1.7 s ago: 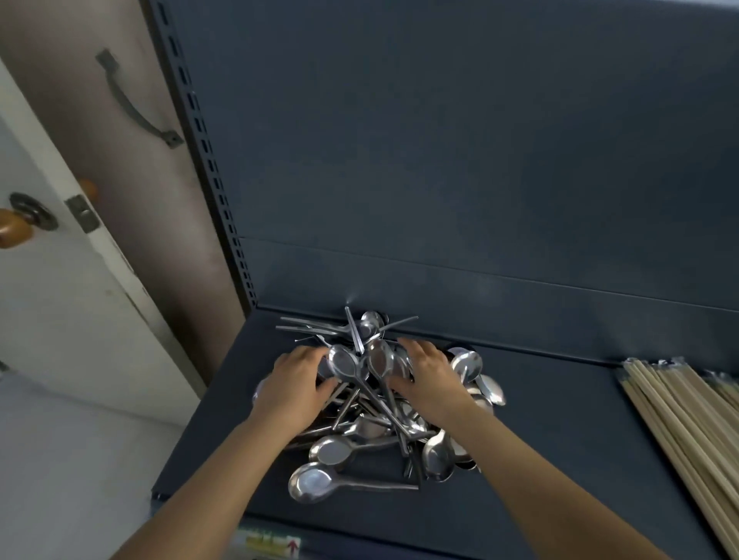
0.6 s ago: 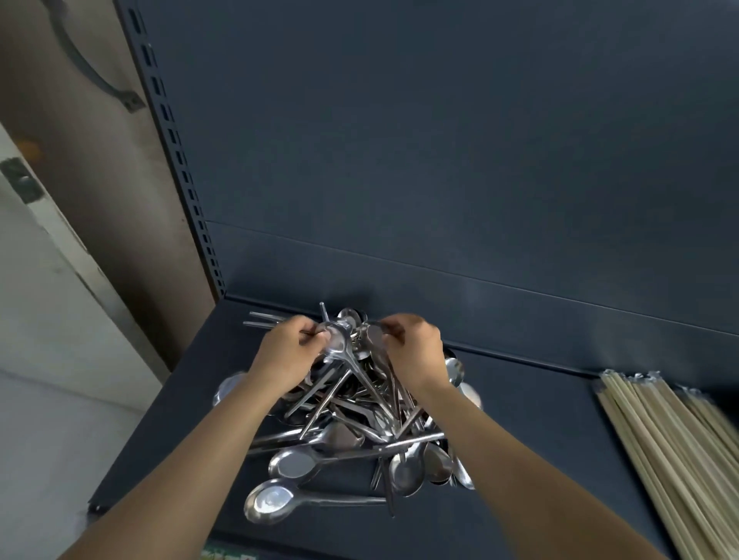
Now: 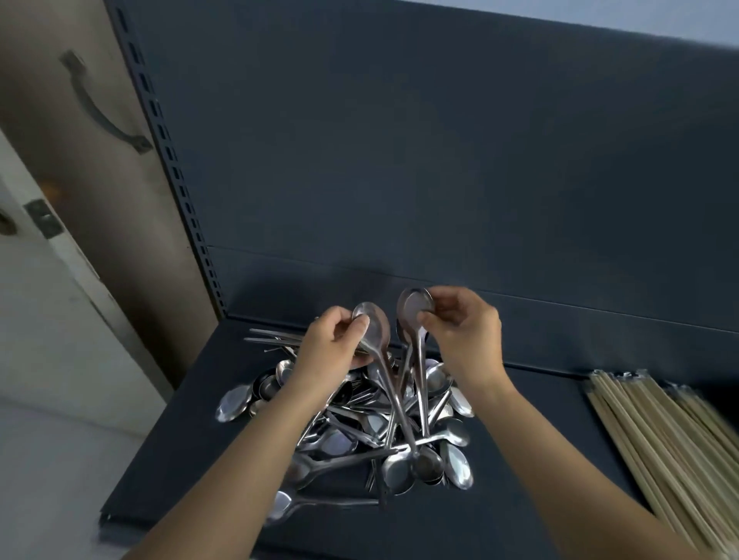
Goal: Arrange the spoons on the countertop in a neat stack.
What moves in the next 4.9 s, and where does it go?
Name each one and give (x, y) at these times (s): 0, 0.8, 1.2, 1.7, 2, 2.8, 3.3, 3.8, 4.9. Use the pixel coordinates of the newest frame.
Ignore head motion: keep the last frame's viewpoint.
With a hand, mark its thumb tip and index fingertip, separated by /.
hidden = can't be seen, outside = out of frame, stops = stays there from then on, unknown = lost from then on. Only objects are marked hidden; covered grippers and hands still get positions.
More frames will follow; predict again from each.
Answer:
stack of steel spoons: (385, 364) (418, 404) (368, 417) (380, 426) (385, 426) (380, 439) (344, 415) (346, 421) (352, 432)
steel spoon: (418, 352) (426, 409) hidden hidden hidden hidden hidden hidden hidden
steel spoon: hidden hidden (425, 437) (426, 438) (441, 434) (392, 428) hidden hidden hidden
left hand: (364, 317)/(363, 330) (423, 366)/(429, 369) (378, 376)/(385, 366) (399, 384)/(410, 384) (400, 385)/(412, 388) (399, 378)/(412, 383) (361, 383)/(365, 368) (358, 386)/(364, 375) (371, 394)/(376, 380)
right hand: (420, 315)/(426, 295) (419, 367)/(415, 349) (457, 429)/(456, 410) (456, 449)/(446, 416) (482, 422)/(461, 412) (404, 371)/(404, 344) (448, 379)/(444, 379) (464, 354)/(457, 350) (428, 426)/(416, 420)

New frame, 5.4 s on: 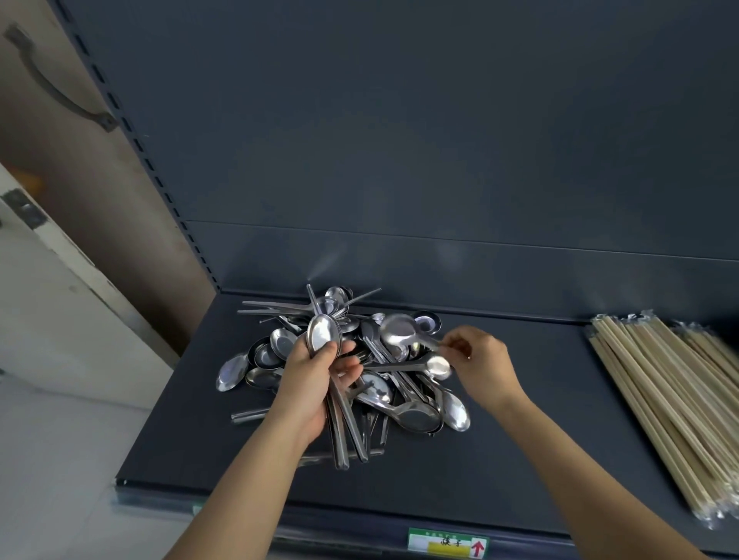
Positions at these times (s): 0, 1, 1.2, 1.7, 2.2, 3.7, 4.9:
stack of steel spoons: (331, 381) (200, 412) (173, 434) (185, 478) (203, 484) (463, 378) (508, 328)
steel spoon: (323, 458) (323, 458) (323, 458) (313, 452) (319, 432) hidden hidden
left hand: (336, 342)/(339, 330) (197, 364)/(198, 351) (174, 385)/(177, 370) (195, 421)/(199, 409) (207, 427)/(210, 414) (476, 386)/(471, 373) (451, 372)/(460, 338)
right hand: (442, 348)/(442, 348) (304, 393)/(287, 375) (283, 406)/(272, 384) (270, 457)/(254, 424) (278, 422)/(261, 416) (502, 376)/(489, 366) (533, 330)/(535, 306)

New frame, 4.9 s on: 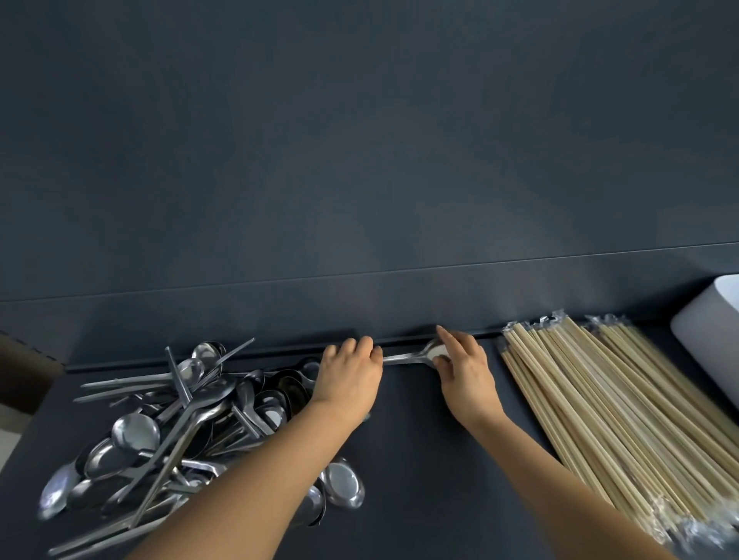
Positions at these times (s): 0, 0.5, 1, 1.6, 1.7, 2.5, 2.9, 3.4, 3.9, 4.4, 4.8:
steel spoon: (333, 468) (333, 468) (333, 468) (337, 476) (338, 479) (345, 512) (324, 489) (291, 501) hidden hidden hidden
stack of steel spoons: hidden (272, 506) (272, 506) (283, 516) (286, 520) (283, 508) (277, 513) (277, 513) (299, 506) (310, 456) (258, 399)
left hand: (355, 419)/(363, 375) (323, 382)/(319, 354) (296, 524)/(302, 468) (273, 507)/(284, 476) (276, 505)/(286, 477) (259, 486)/(290, 463) (239, 466)/(255, 448) (238, 488)/(238, 463) (275, 507)/(284, 467) (301, 476)/(310, 435) (248, 412)/(250, 407)
right hand: (439, 355)/(440, 324) (405, 361)/(405, 327) (319, 479)/(332, 437) (343, 490)/(339, 472) (346, 491)/(344, 469) (363, 521)/(340, 504) (337, 500)/(321, 483) (315, 542)/(302, 522) (333, 501)/(349, 480) (344, 460)/(337, 448) (332, 413)/(338, 392)

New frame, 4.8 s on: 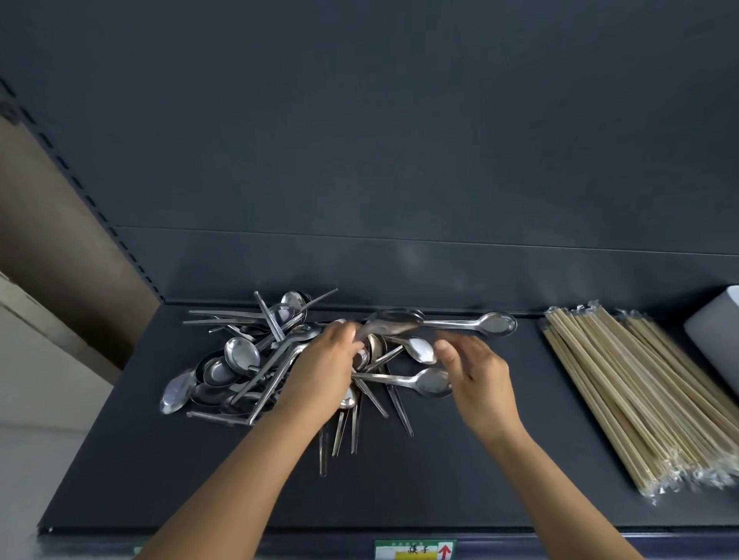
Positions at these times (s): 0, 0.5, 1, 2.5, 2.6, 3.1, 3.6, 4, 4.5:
stack of steel spoons: (364, 330) (346, 322) (387, 329) (185, 397) (187, 395) (244, 379) (276, 384) (267, 387) (234, 400)
steel spoon: (406, 381) (415, 375) (401, 343) hidden hidden hidden hidden hidden hidden
steel spoon: hidden (276, 363) (276, 363) (262, 377) (263, 375) (271, 374) (299, 363) (286, 370) (243, 402)
left hand: (355, 340)/(353, 338) (347, 324)/(345, 332) (389, 329)/(403, 354) (192, 396)/(210, 400) (195, 393)/(212, 397) (256, 375)/(277, 375) (282, 370)/(297, 383) (282, 376)/(299, 390) (251, 389)/(270, 396)
right hand: (435, 341)/(431, 331) (455, 376)/(440, 362) (426, 304)/(416, 296) (302, 345)/(274, 346) (305, 342)/(276, 345) (321, 343)/(280, 345) (335, 326)/(341, 316) (306, 319)/(317, 306) (269, 336)/(274, 325)

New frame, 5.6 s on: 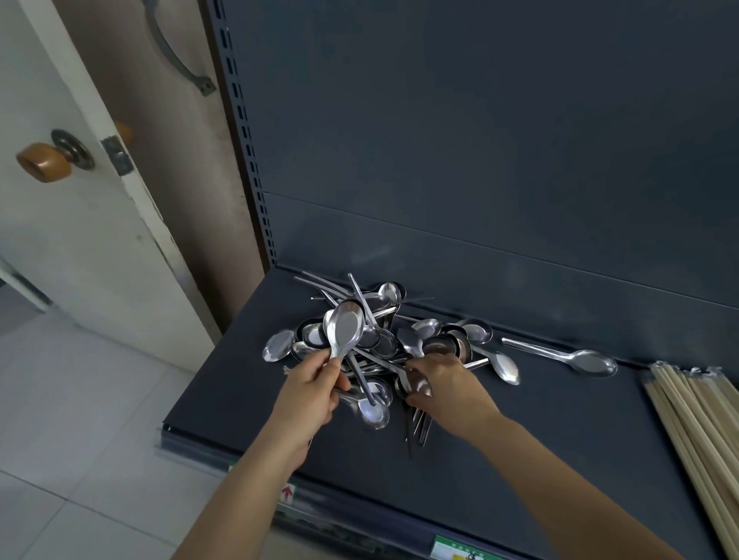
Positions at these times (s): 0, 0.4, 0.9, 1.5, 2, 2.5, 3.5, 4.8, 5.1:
stack of steel spoons: (335, 360) (338, 360) (359, 343) (441, 384) (408, 362) (430, 352) (553, 390) (564, 360) (570, 361)
steel spoon: (398, 372) (400, 371) (422, 340) (447, 380) hidden hidden hidden hidden hidden
steel spoon: (491, 358) (491, 358) (491, 358) (491, 358) (491, 358) (523, 373) (562, 389) hidden hidden
left hand: (338, 359)/(353, 359) (341, 357)/(357, 354) (357, 344)/(369, 332) (433, 373)/(448, 390) (411, 372)/(417, 385) (427, 357)/(439, 367) (540, 380)/(557, 392) (534, 369)/(541, 348) (553, 354)/(550, 336)
right hand: (405, 395)/(410, 375) (406, 391)/(404, 362) (446, 334)/(448, 328) (464, 342)/(482, 339) (500, 382)/(513, 344) (558, 378)/(544, 378) (594, 362)/(587, 346) (604, 372)/(603, 365) (603, 370)/(620, 352)

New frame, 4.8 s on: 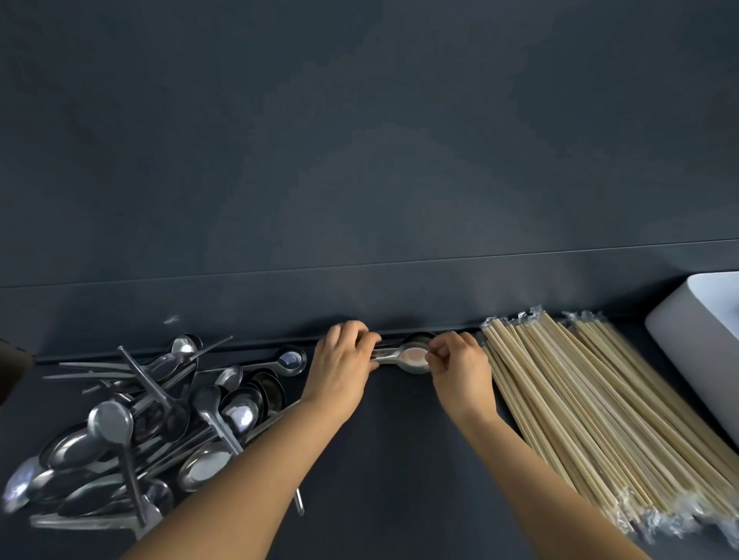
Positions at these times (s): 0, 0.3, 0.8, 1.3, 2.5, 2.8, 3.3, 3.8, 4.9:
stack of steel spoons: hidden hidden hidden (243, 440) (284, 387) (294, 378) (222, 385) (90, 430) (109, 450)
steel spoon: hidden hidden hidden (204, 458) (204, 458) (207, 452) (212, 444) (217, 436) (127, 480)
left hand: (371, 373)/(372, 347) (382, 352)/(381, 330) (287, 359)/(282, 329) (153, 455)/(159, 419) (222, 444)/(227, 410) (240, 425)/(244, 389) (240, 384)/(247, 359) (87, 429)/(103, 454) (108, 438)/(140, 429)
right hand: (433, 354)/(432, 346) (429, 353)/(443, 326) (353, 361)/(358, 331) (238, 412)/(239, 375) (324, 359)/(319, 355) (338, 344)/(332, 335) (262, 338)/(241, 336) (223, 443)/(226, 419) (167, 488)/(114, 465)

